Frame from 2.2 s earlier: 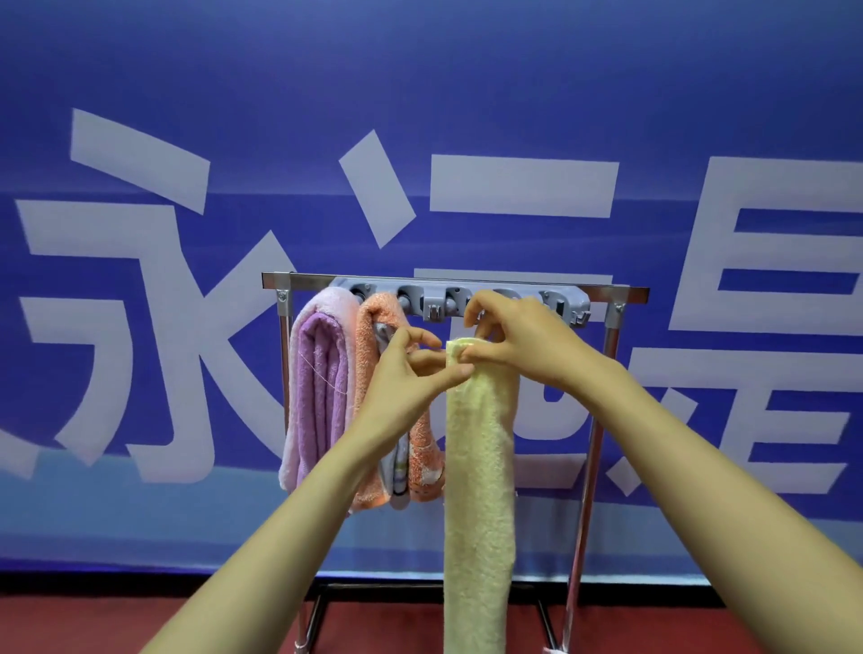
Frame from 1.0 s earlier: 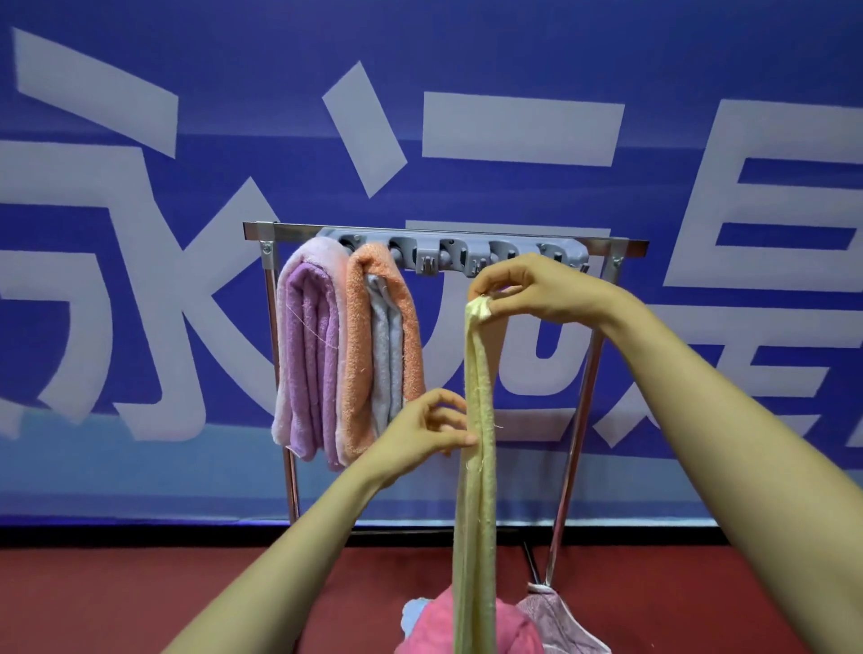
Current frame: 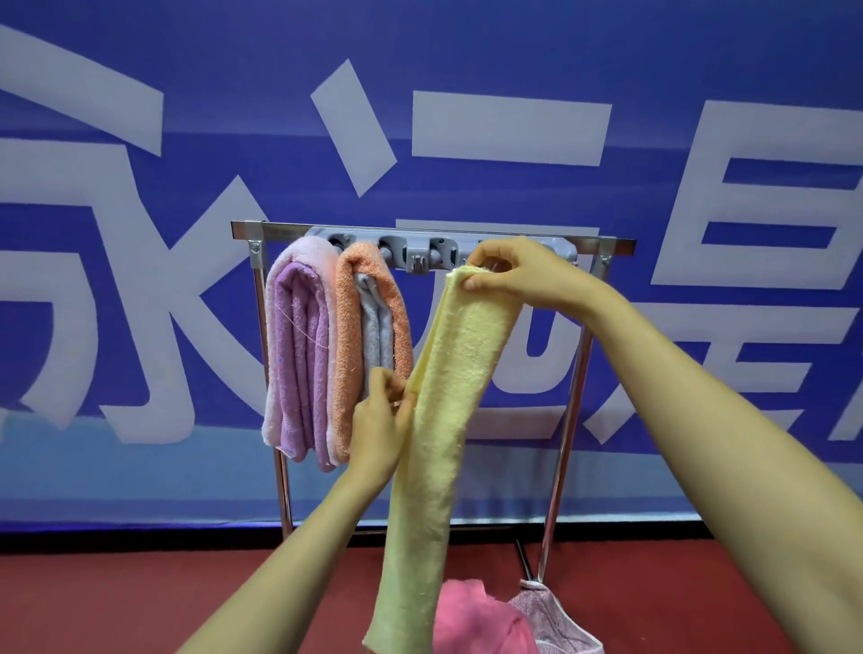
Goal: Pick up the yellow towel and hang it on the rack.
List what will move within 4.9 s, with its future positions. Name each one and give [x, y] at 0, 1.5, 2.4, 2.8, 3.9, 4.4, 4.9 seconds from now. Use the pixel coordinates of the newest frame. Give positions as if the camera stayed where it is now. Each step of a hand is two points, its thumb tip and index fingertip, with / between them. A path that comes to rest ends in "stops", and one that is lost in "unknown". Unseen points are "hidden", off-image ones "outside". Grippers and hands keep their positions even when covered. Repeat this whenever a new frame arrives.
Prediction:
pale yellow towel: [431, 452] [456, 459] [440, 453] [454, 450] [477, 442] [457, 442] [474, 448]
left hand: [413, 393]/[401, 391] [461, 328]/[467, 326] [444, 361]/[453, 330] [431, 369]/[435, 320] [433, 352]/[433, 324] [437, 351]/[439, 320] [456, 348]/[462, 317]
right hand: [462, 277]/[461, 274] [500, 361]/[501, 362] [481, 346]/[482, 372] [463, 349]/[465, 352] [481, 323]/[485, 305] [478, 339]/[480, 317] [498, 327]/[503, 308]

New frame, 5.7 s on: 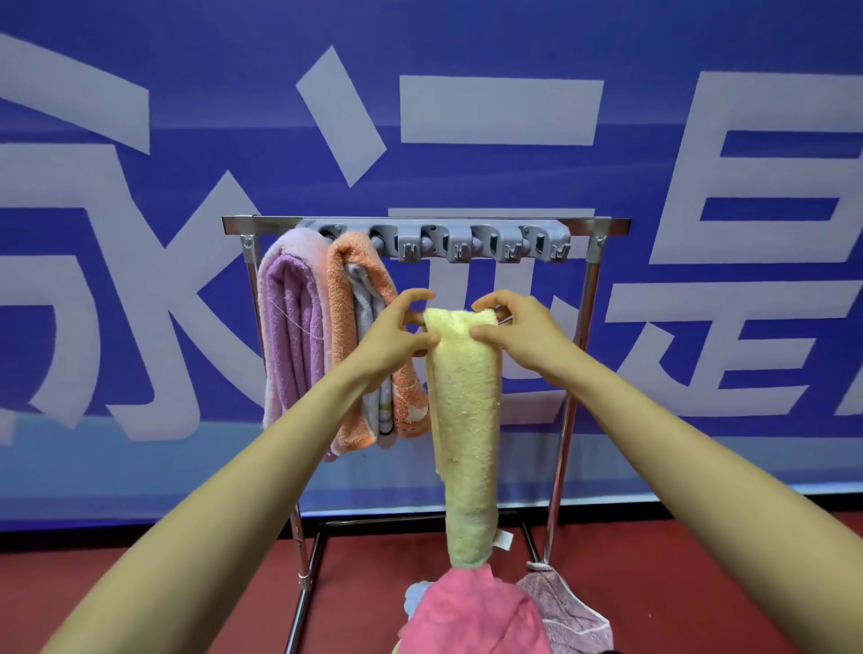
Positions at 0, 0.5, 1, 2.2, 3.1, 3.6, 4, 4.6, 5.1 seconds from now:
pale yellow towel: [467, 425] [446, 446] [439, 425] [341, 326] [473, 330] [420, 325] [422, 338] [420, 354] [424, 356]
left hand: [439, 339]/[437, 297] [443, 342]/[433, 313] [436, 334]/[437, 312] [356, 207]/[362, 209] [433, 206]/[443, 200] [390, 220]/[401, 216] [393, 232]/[398, 224] [393, 232]/[404, 233] [402, 270]/[387, 278]
right hand: [472, 326]/[472, 304] [476, 340]/[477, 324] [463, 312]/[468, 341] [382, 192]/[380, 199] [455, 184]/[448, 191] [421, 225]/[415, 227] [429, 241]/[425, 239] [428, 240]/[423, 243] [415, 284]/[430, 274]

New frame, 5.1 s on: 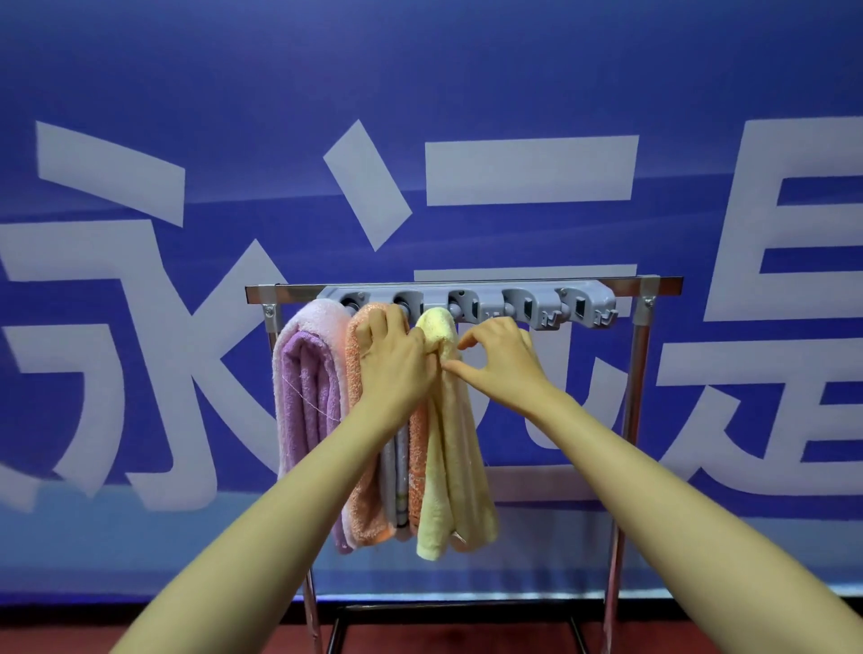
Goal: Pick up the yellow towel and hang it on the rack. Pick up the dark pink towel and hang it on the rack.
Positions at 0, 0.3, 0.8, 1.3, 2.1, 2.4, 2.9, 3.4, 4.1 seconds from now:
pale yellow towel: [453, 442] [452, 442] [452, 452] [460, 435] [476, 412] [475, 418] [455, 413] [450, 417] [467, 515]
left hand: [428, 343]/[412, 352] [433, 327]/[424, 332] [441, 354]/[429, 347] [435, 446]/[437, 406] [493, 467]/[461, 424] [503, 483]/[470, 436] [484, 506]/[449, 445] [440, 551]/[439, 487] outside
right hand: [442, 360]/[459, 347] [473, 333]/[475, 341] [463, 337]/[464, 344] [433, 383]/[462, 360] [477, 386]/[483, 366] [481, 385]/[485, 367] [458, 401]/[467, 382] [462, 485]/[463, 468] outside

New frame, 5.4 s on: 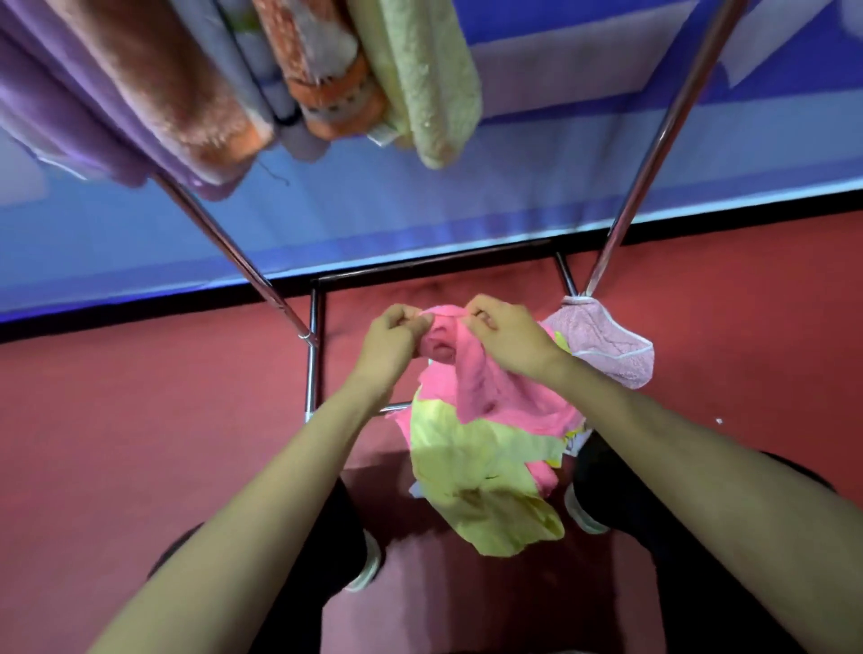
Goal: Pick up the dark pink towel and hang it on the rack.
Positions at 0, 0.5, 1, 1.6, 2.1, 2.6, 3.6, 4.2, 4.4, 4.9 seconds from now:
dark pink towel: [488, 375] [450, 300] [407, 297] [393, 286] [405, 271] [383, 260] [424, 286] [419, 277] [417, 269] [427, 275]
left hand: [430, 320]/[426, 324] [403, 301]/[395, 317] [334, 287]/[336, 305] [388, 281]/[387, 285] [442, 305]/[437, 301] [323, 255]/[321, 251] [385, 296]/[371, 267] [411, 306]/[409, 305] [426, 306]/[425, 303] [415, 303]/[413, 287]
right hand: [472, 317]/[468, 321] [475, 283]/[481, 280] [496, 301]/[500, 290] [477, 315]/[477, 305] [446, 302]/[450, 299] [482, 312]/[482, 310] [496, 292]/[491, 278] [448, 315]/[440, 301] [434, 309]/[440, 297] [450, 315]/[454, 308]

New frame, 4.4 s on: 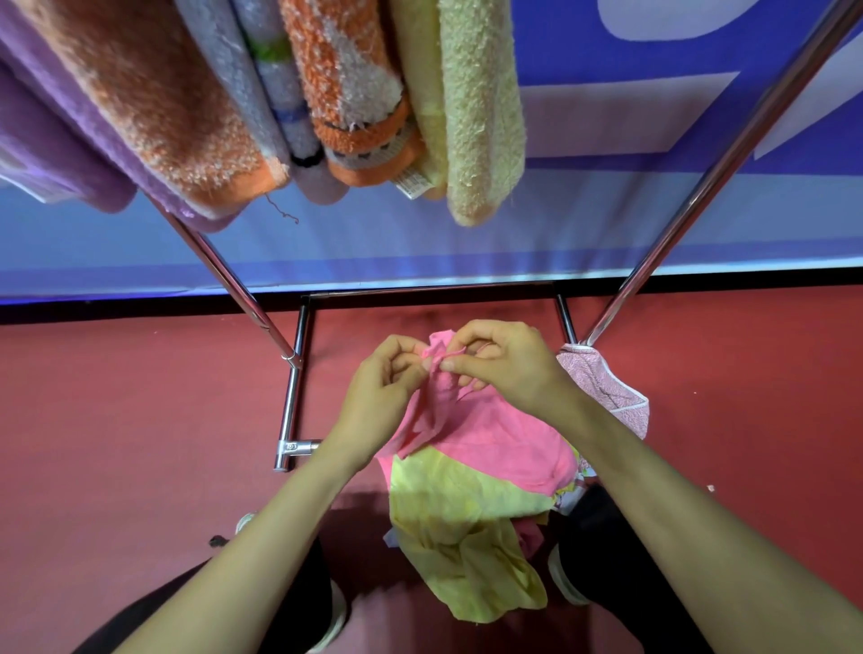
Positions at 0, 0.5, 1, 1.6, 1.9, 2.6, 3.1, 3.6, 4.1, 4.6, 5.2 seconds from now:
dark pink towel: [475, 421] [474, 419] [461, 403] [475, 412] [467, 419] hidden hidden hidden hidden hidden hidden
left hand: [431, 363]/[431, 359] [420, 358]/[421, 343] [366, 323]/[370, 309] [377, 346]/[386, 338] [363, 367]/[362, 372] unknown
right hand: [441, 367]/[449, 358] [456, 373]/[461, 365] [488, 360]/[495, 365] [517, 344]/[511, 331] [523, 335]/[519, 334] unknown

